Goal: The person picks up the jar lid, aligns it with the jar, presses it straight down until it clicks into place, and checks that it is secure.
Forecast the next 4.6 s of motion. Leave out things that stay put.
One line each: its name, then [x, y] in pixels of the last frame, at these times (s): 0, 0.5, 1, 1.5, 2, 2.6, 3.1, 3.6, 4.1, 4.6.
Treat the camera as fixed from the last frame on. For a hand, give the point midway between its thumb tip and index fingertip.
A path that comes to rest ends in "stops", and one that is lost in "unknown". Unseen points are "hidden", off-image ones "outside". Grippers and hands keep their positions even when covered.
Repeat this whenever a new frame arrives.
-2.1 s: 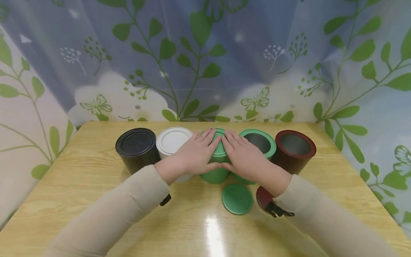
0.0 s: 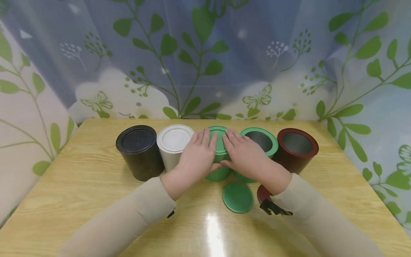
left hand: [218, 148] [219, 150] [215, 148] [213, 148] [212, 150] [215, 162] [216, 178] [220, 191] [226, 197] [232, 204]
right hand: [221, 148] [219, 148] [215, 148] [218, 146] [220, 148] [231, 159] [236, 170] [240, 188] [241, 197] [239, 199]

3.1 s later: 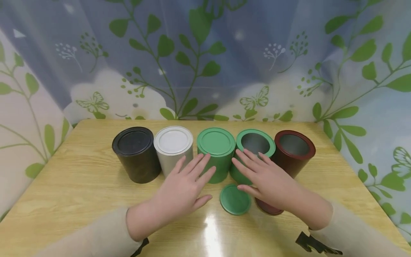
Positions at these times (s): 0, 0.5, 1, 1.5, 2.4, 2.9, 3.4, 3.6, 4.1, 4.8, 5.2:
green jar lid: [235, 199] [235, 199] [235, 199] [235, 200] [234, 197] [238, 185] [248, 170] [251, 165] [257, 154] [255, 146] [255, 145]
left hand: [213, 180] [217, 193] [223, 199] [230, 206] [230, 201] [233, 190] [241, 174] [244, 170] [253, 159] [253, 151] [253, 150]
right hand: [234, 172] [237, 190] [238, 199] [237, 201] [239, 200] [244, 190] [253, 175] [255, 171] [258, 160] [257, 152] [257, 150]

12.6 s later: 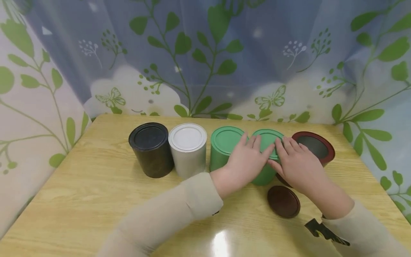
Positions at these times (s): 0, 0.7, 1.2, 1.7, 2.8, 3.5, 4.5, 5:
dark red jar lid: [283, 202] [283, 202] [283, 202] [283, 202] [288, 203] [302, 194] [314, 171] [314, 161]
left hand: [265, 151] [270, 169] [269, 190] [275, 203] [282, 206] [296, 197] [308, 174] [310, 166]
right hand: [269, 150] [271, 159] [280, 186] [280, 198] [285, 205] [299, 198] [311, 176] [312, 164]

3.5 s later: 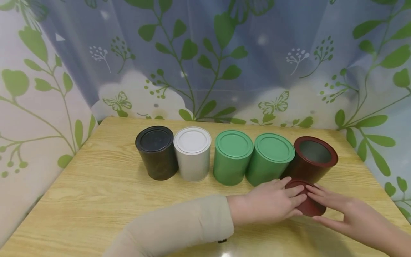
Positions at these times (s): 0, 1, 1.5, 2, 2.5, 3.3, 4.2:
dark red jar lid: [305, 198] [317, 174] [317, 165] [315, 157] [315, 154] [313, 152] [313, 151]
left hand: [299, 201] [311, 178] [313, 170] [311, 163] [311, 159] [311, 157] [316, 152]
right hand: [302, 202] [314, 180] [315, 168] [313, 160] [314, 156] [313, 153] [312, 151]

